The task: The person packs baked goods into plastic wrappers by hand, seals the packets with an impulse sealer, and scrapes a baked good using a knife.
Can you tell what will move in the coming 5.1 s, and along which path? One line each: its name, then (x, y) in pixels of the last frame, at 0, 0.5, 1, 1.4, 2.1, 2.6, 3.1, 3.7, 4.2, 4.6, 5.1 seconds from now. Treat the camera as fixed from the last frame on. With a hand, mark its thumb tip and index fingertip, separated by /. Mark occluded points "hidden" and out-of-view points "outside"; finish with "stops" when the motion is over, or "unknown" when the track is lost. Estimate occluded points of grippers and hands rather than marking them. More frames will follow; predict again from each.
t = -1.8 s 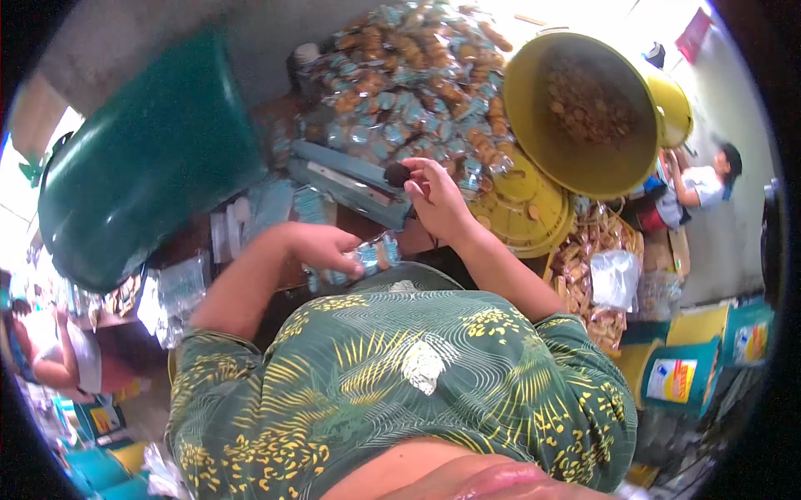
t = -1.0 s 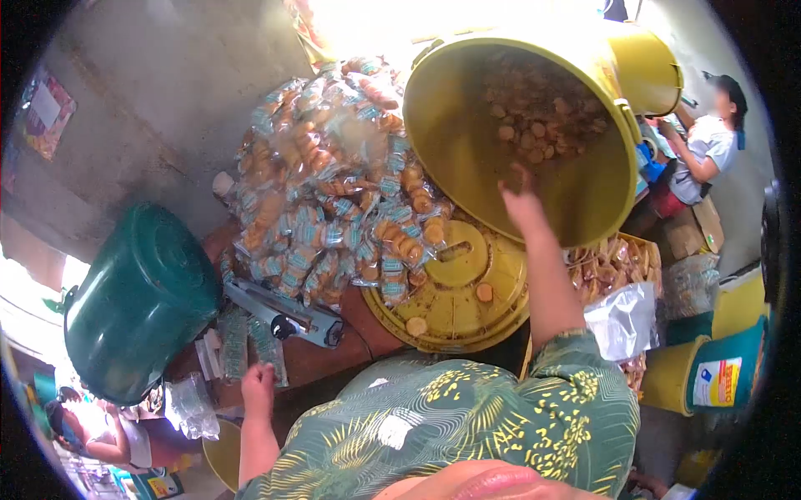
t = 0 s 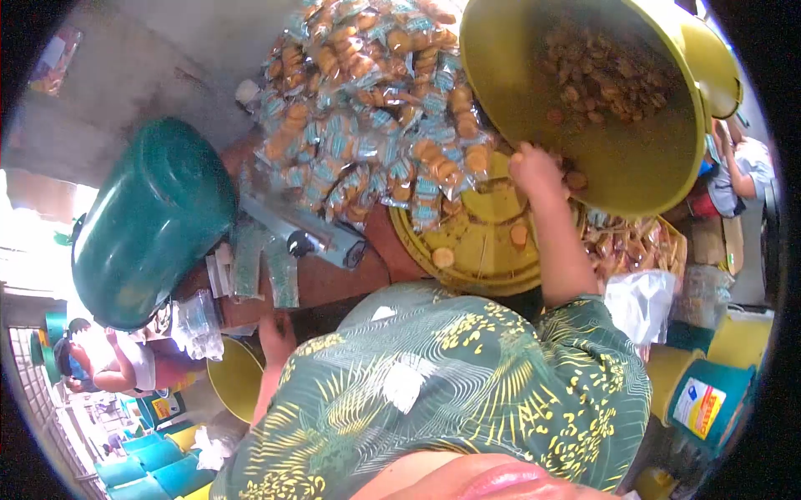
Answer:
clear and teal cookie wrapper: hidden hidden (247, 245) (242, 275) (360, 310) (419, 284) (404, 279) (404, 269) (364, 277) stops
handful of round cookies: (554, 170) (529, 196) (529, 196) (529, 196) (529, 196) (529, 196) (529, 196) (529, 196) hidden hidden hidden
round golden cookie: hidden hidden hidden hidden hidden hidden (450, 233) (455, 217) hidden hidden hidden
left hand: (285, 315)/(281, 311) (272, 258)/(267, 261) (245, 252)/(235, 243) (245, 296)/(220, 261) (357, 308)/(357, 304) (416, 280)/(409, 279) (399, 277)/(394, 263) (414, 291)/(417, 266) (375, 297)/(376, 269) stops
right hand: (515, 163)/(522, 147) (539, 218)/(550, 203) (549, 211)/(559, 198) (545, 223)/(547, 214) (485, 261)/(490, 234) (437, 272)/(443, 265) (459, 236)/(463, 222) (457, 218)/(456, 214) (492, 217)/(493, 209) (476, 237)/(472, 216) (464, 235)/(458, 222)

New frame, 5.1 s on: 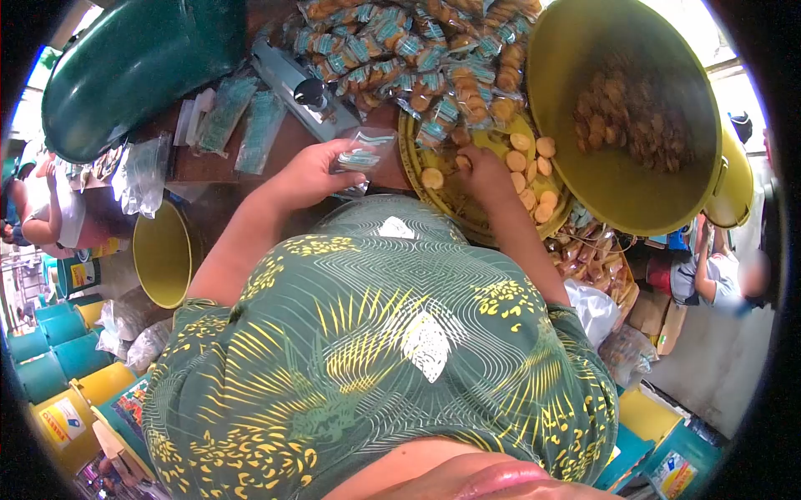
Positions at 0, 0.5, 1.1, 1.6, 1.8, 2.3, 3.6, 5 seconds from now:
clear and teal cookie wrapper: (359, 159) (344, 158) (344, 156) (339, 157) (336, 157) (336, 156) (333, 159) (335, 163)
round golden cookie: (463, 162) (465, 164) (464, 163) (464, 161) (463, 158) (464, 159) (494, 150) (468, 154)
left hand: (362, 181)/(374, 154) (347, 180)/(357, 154) (344, 177)/(353, 150) (338, 177)/(346, 150) (336, 176)/(345, 150) (338, 173)/(346, 147) (334, 179)/(342, 152) (336, 185)/(343, 157)
right hand: (463, 165)/(463, 151) (463, 168)/(463, 150) (466, 164)/(462, 151) (465, 165)/(463, 145) (462, 160)/(463, 145) (462, 157)/(462, 146) (513, 152)/(501, 136) (463, 166)/(466, 149)

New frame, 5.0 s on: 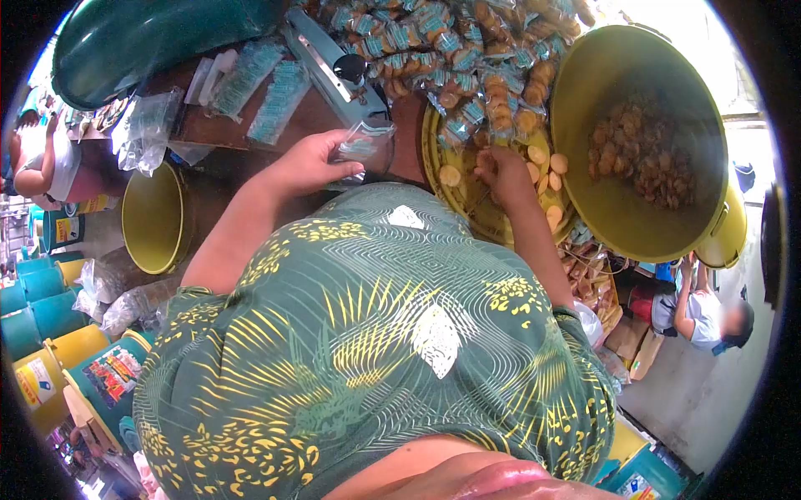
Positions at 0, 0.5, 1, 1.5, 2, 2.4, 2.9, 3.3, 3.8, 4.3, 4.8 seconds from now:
clear and teal cookie wrapper: (362, 149) (376, 142) (452, 169) (456, 172) (456, 191) (461, 184) (468, 182) (464, 178) (472, 186) (462, 180) (459, 169)
round golden cookie: (486, 162) (512, 161) (516, 156) (523, 155) (465, 184) hidden hidden hidden hidden hidden hidden
round golden cookie: hidden hidden hidden hidden hidden (533, 157) (504, 159) (520, 145) (493, 181) hidden hidden
round golden cookie: hidden hidden hidden hidden hidden hidden hidden hidden hidden (543, 149) (528, 137)
left hand: (360, 172)/(370, 144) (374, 163)/(391, 138) (434, 190)/(457, 166) (449, 197)/(460, 172) (450, 214)/(466, 179) (462, 221)/(477, 185) (461, 214)/(478, 181) (462, 211)/(478, 180) (471, 217)/(484, 183) (471, 209)/(481, 182) (463, 206)/(474, 164)
right hand: (480, 173)/(485, 158) (525, 160)/(516, 153) (517, 162)/(527, 149) (528, 159)/(539, 157) (473, 190)/(480, 179) (530, 159)/(528, 155) (512, 164)/(515, 157) (526, 149)/(534, 146) (505, 175)/(507, 167) (482, 159)/(487, 156) (527, 142)/(540, 137)

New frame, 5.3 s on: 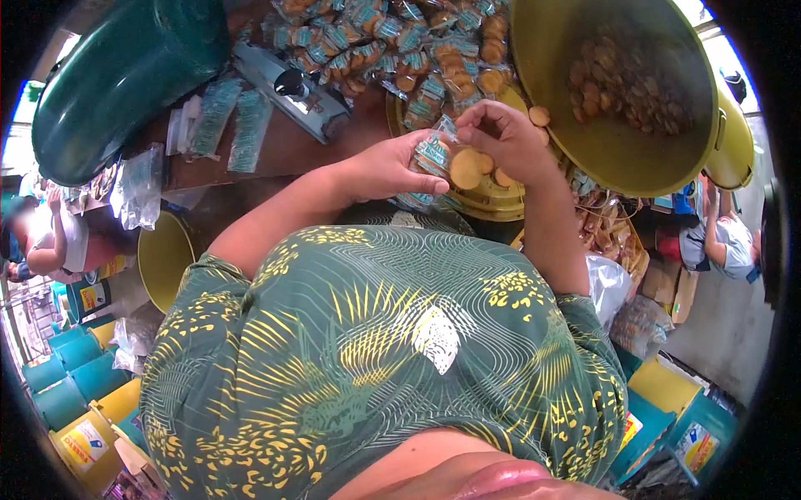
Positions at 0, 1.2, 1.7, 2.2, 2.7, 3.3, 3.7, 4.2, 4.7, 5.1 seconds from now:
clear and teal cookie wrapper: (432, 156) (433, 146) (441, 139) (443, 135) (443, 139) (425, 129) (434, 133) (457, 166) (382, 113) (379, 110)
blue impulse sealer: (290, 91) (290, 91) (290, 91) (290, 91) (290, 91) (290, 91) (290, 91) (290, 91) (290, 91) (363, 71)
round golden cookie: (466, 169) (466, 163) (453, 125) hidden hidden hidden hidden hidden hidden hidden
round golden cookie: (539, 115) (539, 115) (539, 115) (533, 112) (495, 101) (441, 109) hidden hidden hidden hidden
left hand: (447, 188)/(455, 147) (443, 181)/(450, 138) (449, 182)/(455, 139) (447, 175)/(456, 144) (443, 181)/(455, 143) (435, 163)/(443, 123) (427, 173)/(446, 134) (369, 97)/(421, 112) (385, 107)/(384, 87) (376, 108)/(379, 93)
right hand: (461, 133)/(460, 127) (465, 173)/(467, 164) (462, 129)/(465, 116) (515, 128)/(524, 122) (506, 101)/(506, 93) (443, 101)/(458, 89) (456, 99)/(459, 49) (470, 98)/(503, 45) (475, 47)/(479, 23) (469, 78)/(453, 43)

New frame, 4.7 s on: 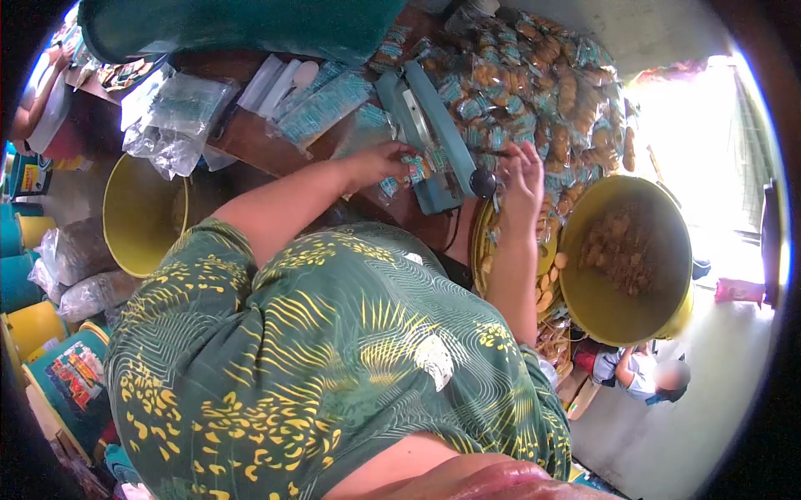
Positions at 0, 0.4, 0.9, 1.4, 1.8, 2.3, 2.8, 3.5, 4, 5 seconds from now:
clear and teal cookie wrapper: (408, 172) (407, 169) (411, 169) (435, 182) (593, 130) hidden hidden hidden hidden hidden
clear and teal cookie wrapper: hidden hidden hidden hidden hidden hidden (359, 88) (346, 86) (369, 104) (499, 256)
round golden cookie: hidden hidden hidden hidden hidden (553, 247) (553, 247) (554, 252) (552, 262) (527, 280)
left hand: (416, 170)/(419, 151) (411, 168)/(411, 154) (443, 158)/(436, 146) (427, 190)/(440, 164) (373, 119)/(371, 107) (350, 111)/(349, 101) (368, 82)/(352, 59) (352, 83)/(336, 76) (385, 61)/(382, 68) (505, 248)/(506, 241)
right hand: (507, 158)/(518, 141) (488, 178)/(491, 146) (487, 177)/(483, 150) (498, 165)/(507, 151) (607, 189)/(607, 181) (539, 253)/(536, 251) (520, 242)/(533, 225) (545, 258)/(551, 257) (545, 260)/(550, 255) (523, 279)/(528, 271)

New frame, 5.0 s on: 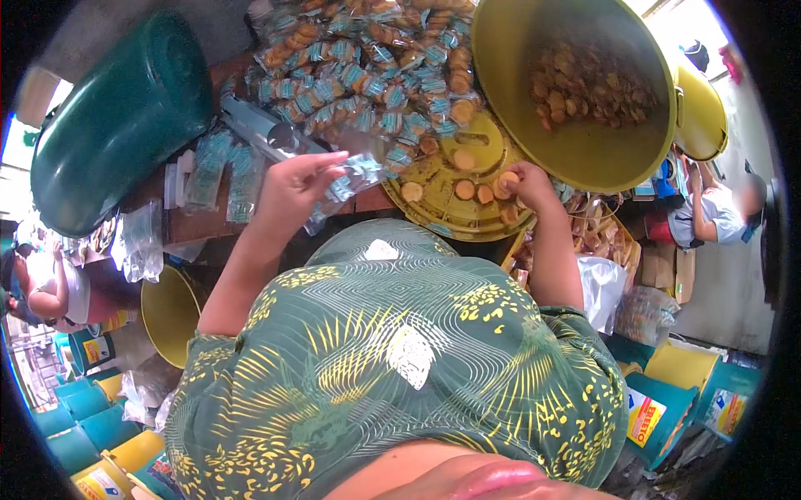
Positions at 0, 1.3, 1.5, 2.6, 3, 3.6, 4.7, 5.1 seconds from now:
clear and teal cookie wrapper: (343, 181) (398, 175) (400, 177) (409, 178) (409, 178) (432, 174) (434, 176) (440, 195)
round golden cookie: (507, 182) (403, 149) (405, 145) hidden hidden hidden hidden hidden
round golden cookie: hidden hidden hidden (459, 143) (426, 157) hidden hidden hidden
round golden cookie: hidden hidden hidden hidden hidden hidden (519, 183) (473, 192)
left hand: (339, 169)/(343, 161) (425, 186)/(417, 143) (422, 183)/(408, 138) (413, 207)/(424, 174) (418, 210)/(428, 180) (440, 205)/(448, 175) (444, 204)/(452, 167) (454, 223)/(461, 182)
right hand: (504, 184)/(507, 172) (407, 169)/(417, 153) (412, 168)/(420, 154) (458, 144)/(463, 136) (431, 144)/(429, 136) (521, 198)/(528, 194) (509, 180)/(510, 175) (469, 173)/(464, 155)

